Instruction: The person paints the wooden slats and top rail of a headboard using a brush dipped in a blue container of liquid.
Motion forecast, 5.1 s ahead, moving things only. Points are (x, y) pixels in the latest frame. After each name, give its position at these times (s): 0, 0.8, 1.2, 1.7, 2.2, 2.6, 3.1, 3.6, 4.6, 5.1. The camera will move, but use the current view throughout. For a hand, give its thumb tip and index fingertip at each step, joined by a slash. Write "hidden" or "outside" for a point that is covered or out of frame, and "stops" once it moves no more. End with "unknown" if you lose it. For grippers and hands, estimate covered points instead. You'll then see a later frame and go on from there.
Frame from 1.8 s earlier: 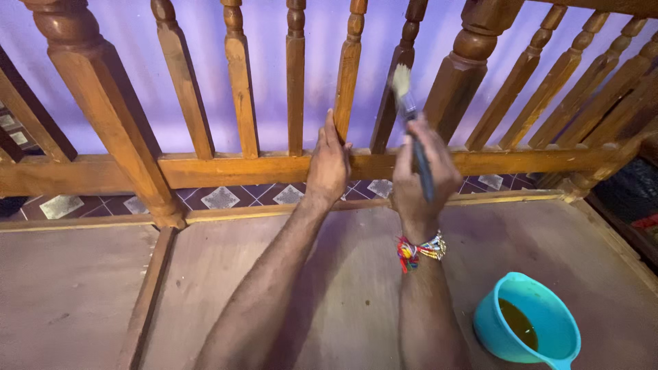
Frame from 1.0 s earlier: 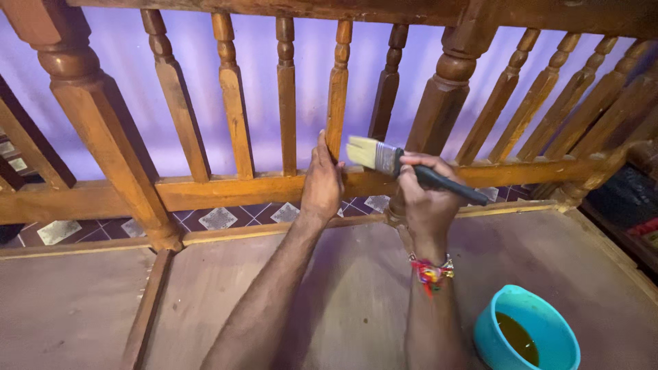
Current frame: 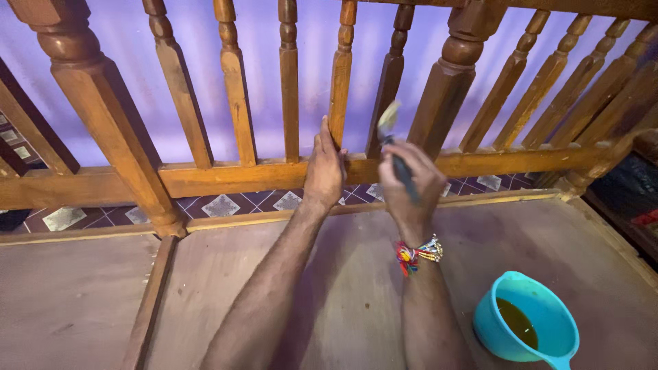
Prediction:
paintbrush with dark handle: (393, 150) (402, 160) (414, 144) (422, 147) (445, 145) (443, 146) (425, 144) (409, 161) (582, 251) (563, 300)
left hand: (345, 148)/(321, 116) (345, 149)/(321, 117) (344, 148)/(320, 117) (345, 151)/(323, 119) (344, 150)/(322, 119) (344, 149)/(321, 119) (345, 151)/(321, 120) (344, 151)/(322, 118) (347, 157)/(329, 132) (345, 159)/(327, 128)
right hand: (393, 158)/(390, 144) (399, 163)/(394, 152) (415, 152)/(416, 142) (418, 145)/(420, 137) (456, 145)/(451, 142) (446, 143)/(445, 142) (421, 142)/(423, 138) (406, 159)/(409, 156) (562, 260)/(578, 244) (551, 308)/(555, 295)

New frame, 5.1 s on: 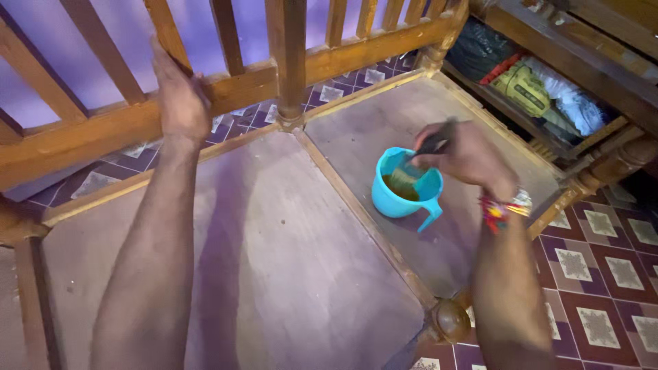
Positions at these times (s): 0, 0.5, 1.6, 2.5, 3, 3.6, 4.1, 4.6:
paintbrush with dark handle: (424, 154) (462, 133) outside outside (289, 16) (291, 22) (293, 26) (296, 33)
left hand: (195, 73)/(150, 35) (194, 70)/(152, 31) (188, 69)/(136, 29) (188, 68)/(137, 26) (186, 69)/(136, 26) (187, 69)/(135, 26) (190, 69)/(142, 31) (188, 69)/(137, 27)
right hand: (417, 165)/(418, 152) (454, 135)/(461, 126) outside outside (291, 14)/(303, 5) (292, 16)/(302, 8) (292, 28)/(300, 20) (290, 33)/(292, 27)

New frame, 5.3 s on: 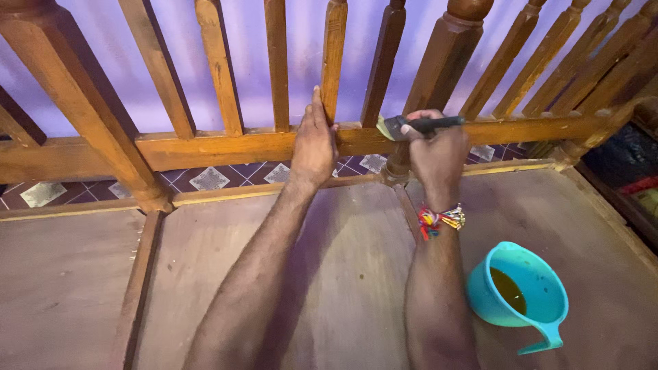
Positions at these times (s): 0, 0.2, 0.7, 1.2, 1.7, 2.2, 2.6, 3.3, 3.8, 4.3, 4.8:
paintbrush with dark handle: (415, 126) (424, 118) (423, 127) (418, 124) (423, 115) (432, 115) (455, 122) (448, 93) (403, 125) (403, 120) (399, 149)
right hand: (414, 124)/(418, 114) (417, 122)/(418, 111) (415, 128)/(418, 118) (412, 130)/(414, 121) (414, 122)/(417, 111) (427, 114)/(426, 108) (451, 114)/(447, 109) (446, 102)/(454, 88) (401, 127)/(406, 121) (397, 121)/(408, 117) (387, 148)/(397, 143)

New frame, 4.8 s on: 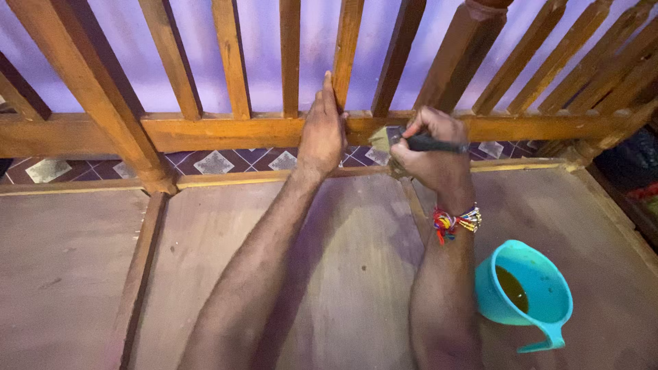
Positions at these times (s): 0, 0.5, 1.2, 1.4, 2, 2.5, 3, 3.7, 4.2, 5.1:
paintbrush with dark handle: (413, 142) (441, 101) (427, 82) (448, 58) (430, 54) (432, 46) (433, 29) (423, 40) (425, 63) (458, 60)
right hand: (401, 141)/(412, 136) (426, 101)/(439, 100) (419, 88)/(429, 77) (432, 84)/(450, 54) (424, 86)/(438, 55) (428, 79)/(438, 59) (431, 57)/(440, 39) (423, 60)/(431, 44) (433, 80)/(437, 66) (464, 76)/(458, 81)

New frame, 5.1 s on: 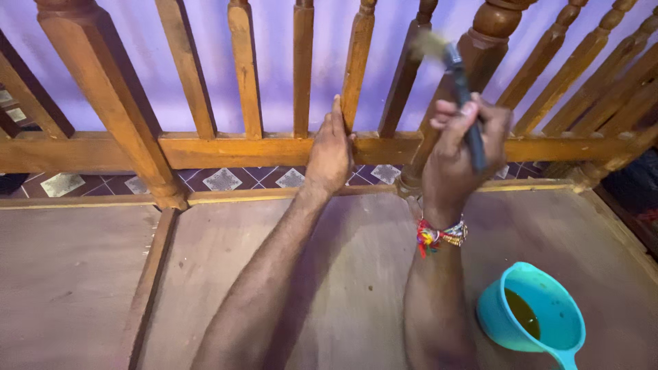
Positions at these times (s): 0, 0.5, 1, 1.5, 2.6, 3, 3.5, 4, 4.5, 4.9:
paintbrush with dark handle: (460, 87) (420, 127) (406, 129) (422, 124) (405, 127) (397, 134) (392, 135) (394, 138) (402, 136) (401, 133)
left hand: (352, 135)/(332, 97) (352, 137)/(332, 96) (352, 138)/(331, 97) (349, 137)/(331, 97) (322, 162)/(330, 127) (323, 173)/(331, 132) stops
right hand: (466, 103)/(459, 106) (430, 122)/(422, 135) (411, 130)/(415, 134) (422, 125)/(424, 134) (407, 126)/(402, 120) (400, 126)/(391, 122) (393, 130)/(387, 125) (404, 128)/(396, 123) (403, 133)/(403, 126) (397, 130)/(398, 124)

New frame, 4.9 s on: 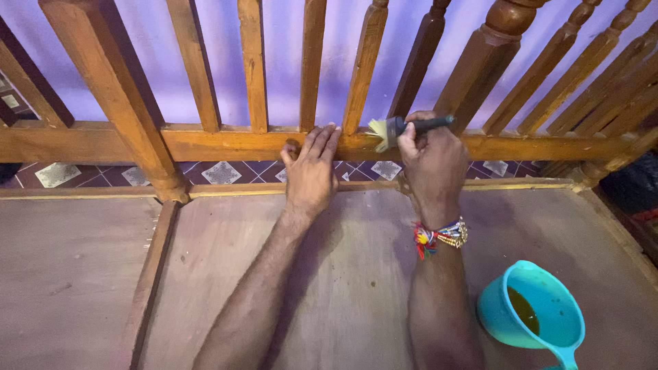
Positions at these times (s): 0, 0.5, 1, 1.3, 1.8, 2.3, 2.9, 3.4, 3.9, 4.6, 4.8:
paintbrush with dark handle: (409, 128) (410, 120) (407, 114) (374, 139) (378, 147) (356, 136) (390, 24) (394, 45) (353, 104) (370, 116) (362, 101)
left hand: (324, 166)/(335, 127) (327, 167)/(336, 128) (329, 164)/(335, 127) (331, 165)/(335, 126) (332, 166)/(338, 127) (356, 138)/(362, 114) (410, 25)/(399, 7) (413, 44)/(408, 33) (377, 109)/(370, 104) (384, 115)/(376, 112) (373, 100)/(364, 97)
right hand: (405, 125)/(406, 119) (415, 120)/(405, 115) (400, 117)/(407, 113) (364, 136)/(374, 142) (368, 135)/(377, 144) (342, 151)/(361, 132) (365, 140)/(386, 127) (371, 138)/(389, 121) (378, 136)/(395, 122) (386, 134)/(406, 121) (398, 135)/(413, 121)

